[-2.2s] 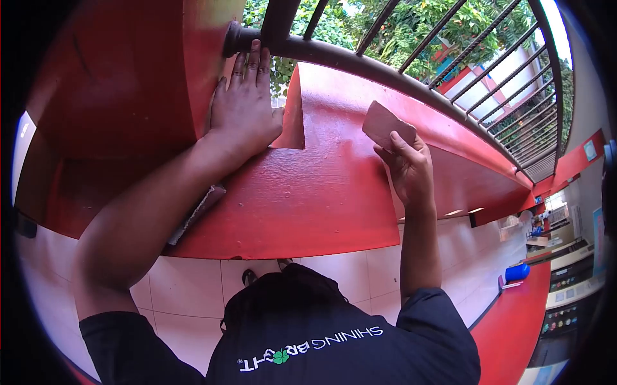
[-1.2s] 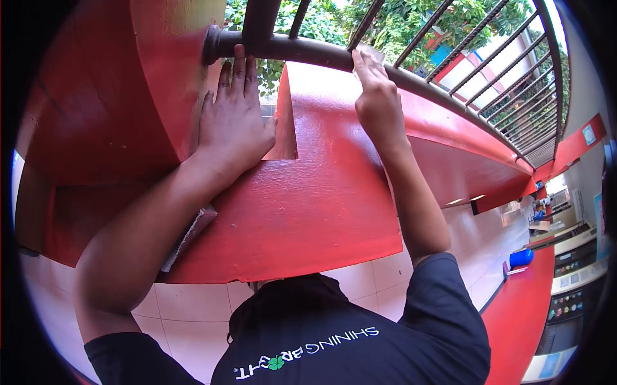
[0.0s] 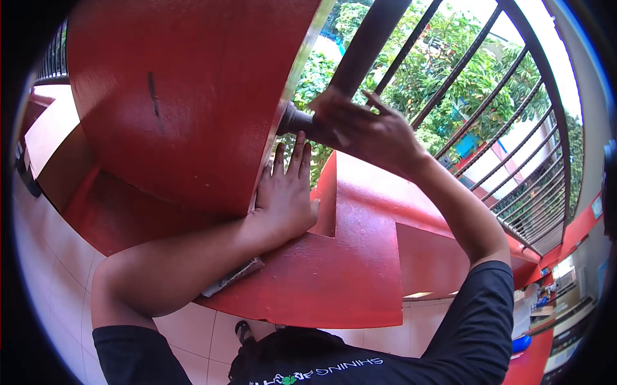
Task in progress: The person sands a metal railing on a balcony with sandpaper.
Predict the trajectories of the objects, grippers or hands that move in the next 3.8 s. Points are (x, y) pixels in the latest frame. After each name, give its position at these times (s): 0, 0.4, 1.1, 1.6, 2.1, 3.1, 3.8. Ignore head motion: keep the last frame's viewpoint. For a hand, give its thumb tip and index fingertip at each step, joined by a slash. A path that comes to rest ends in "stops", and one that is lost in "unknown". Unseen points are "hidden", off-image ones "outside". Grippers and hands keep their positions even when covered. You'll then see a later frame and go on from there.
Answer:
brown sandpaper sheet: (331, 108) (317, 118) (308, 118) (311, 126) (321, 133) (303, 102) (321, 110)
left hand: (313, 198)/(303, 144) (315, 199)/(299, 150) (305, 206)/(292, 202) (307, 213)/(295, 203) (312, 218)/(291, 206) (308, 213)/(296, 206) (313, 217)/(291, 209)
right hand: (351, 124)/(328, 109) (336, 139)/(317, 121) (303, 143)/(298, 112) (304, 153)/(302, 123) (317, 136)/(320, 113) (304, 95)/(291, 102) (317, 133)/(310, 110)

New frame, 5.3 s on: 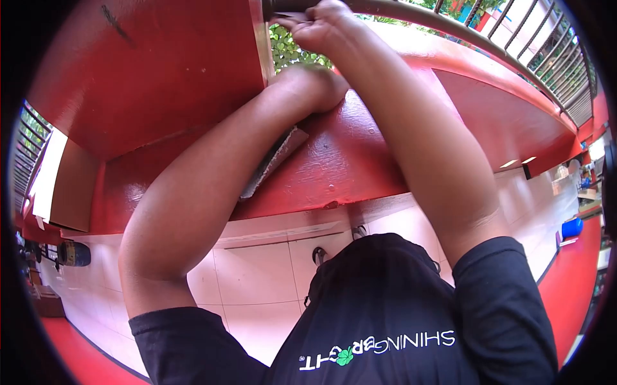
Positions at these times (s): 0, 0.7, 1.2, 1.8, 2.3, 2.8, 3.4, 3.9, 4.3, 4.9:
brown sandpaper sheet: (294, 16) hidden hidden outside outside outside outside outside outside hidden
left hand: (338, 82)/(326, 86) (343, 73)/(341, 80) (345, 90)/(337, 92) (331, 90)/(325, 90) (331, 87)/(319, 97) (327, 84)/(314, 100) unknown
right hand: (322, 7)/(312, 3) (311, 1)/outside outside outside outside outside outside outside outside outside

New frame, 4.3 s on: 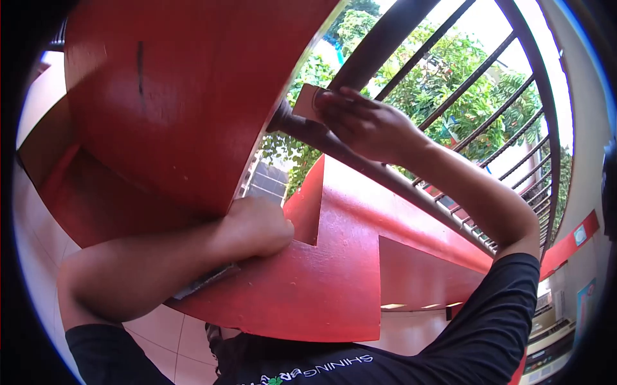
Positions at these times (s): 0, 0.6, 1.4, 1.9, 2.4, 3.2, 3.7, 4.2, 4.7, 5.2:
brown sandpaper sheet: (312, 103) (377, 15) outside outside outside (409, 6) (370, 208) (452, 120) (454, 13) outside
left hand: (286, 226)/(267, 229) (287, 224)/(267, 228) (290, 224)/(269, 228) (290, 225)/(271, 230) (284, 225)/(265, 229) (288, 223)/(270, 222) (397, 168)/(387, 158) outside outside outside
right hand: (358, 96)/(335, 84) (406, 63)/(379, 45) (425, 45)/(413, 14) (444, 1)/outside (424, 7)/outside (403, 56)/(413, 2) (375, 220)/(373, 197) (460, 135)/(454, 117) (488, 19)/(474, 8) outside

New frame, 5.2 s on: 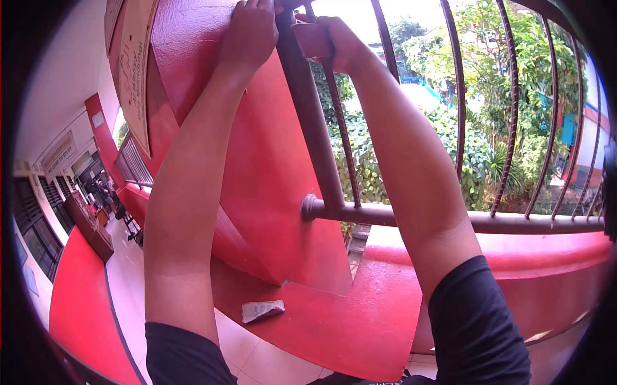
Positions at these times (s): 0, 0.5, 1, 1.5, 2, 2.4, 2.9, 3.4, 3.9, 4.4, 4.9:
brown sandpaper sheet: (313, 40) (315, 40) (312, 40) (317, 43) (316, 41) (321, 44) (326, 46) (325, 35) (317, 34) (330, 94) (338, 138)
left hand: (273, 8)/(273, 6) (275, 10)/(272, 7) (273, 15)/(274, 11) (275, 16)/(273, 10) (278, 16)/(280, 10) (280, 18)/(280, 9) (277, 18)/(278, 13) (278, 17)/(281, 9) (284, 19)/(279, 14) (267, 19)/(266, 29) (265, 18)/(269, 19)
right hand: (314, 17)/(293, 16) (306, 15)/(292, 18) (298, 17)/(288, 25) (306, 18)/(292, 27) (308, 19)/(295, 25) (313, 27)/(298, 28) (304, 17)/(299, 17) (305, 9)/(300, 16) (311, 21)/(298, 22) (350, 56)/(335, 59) (351, 91)/(336, 98)

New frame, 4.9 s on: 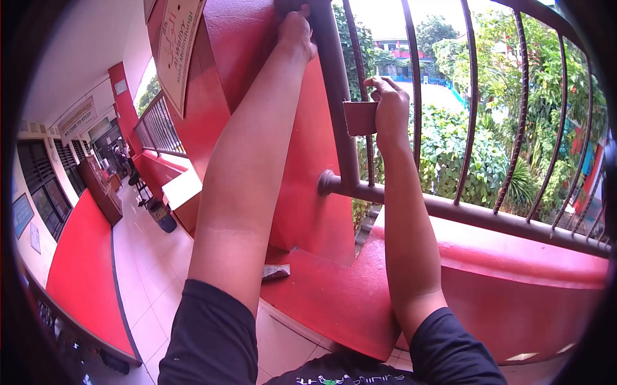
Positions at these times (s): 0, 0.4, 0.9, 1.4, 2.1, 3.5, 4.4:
brown sandpaper sheet: (362, 118) (356, 119) (351, 118) (355, 116) (357, 115) (354, 57) hidden
left hand: (305, 5)/(308, 6) outside outside outside/(306, 3) outside (266, 261)/(257, 255) (267, 297)/(270, 270)
right hand: (377, 78)/(364, 83) (369, 80)/(359, 83) (370, 80)/(359, 86) (372, 81)/(362, 83) (374, 80)/(362, 84) (346, 63)/(344, 37) (349, 117)/(337, 115)

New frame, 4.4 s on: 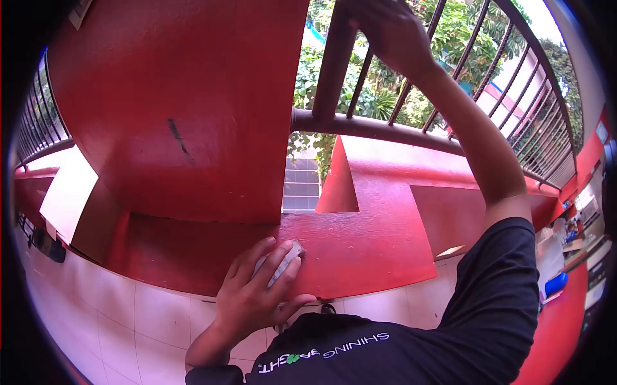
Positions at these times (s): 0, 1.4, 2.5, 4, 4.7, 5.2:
brown sandpaper sheet: hidden (321, 86) (312, 114) (330, 4) outside (350, 46)
left hand: (313, 296)/(297, 259) (310, 284)/(291, 252) (307, 287)/(297, 253) (305, 283)/(303, 252) (302, 277)/(288, 240) (303, 273)/(291, 236)
right hand: (360, 41)/(341, 35) (344, 85)/(321, 80) (312, 133)/(306, 107) (355, 31)/(331, 22) (353, 35)/(332, 32) (366, 75)/(353, 54)

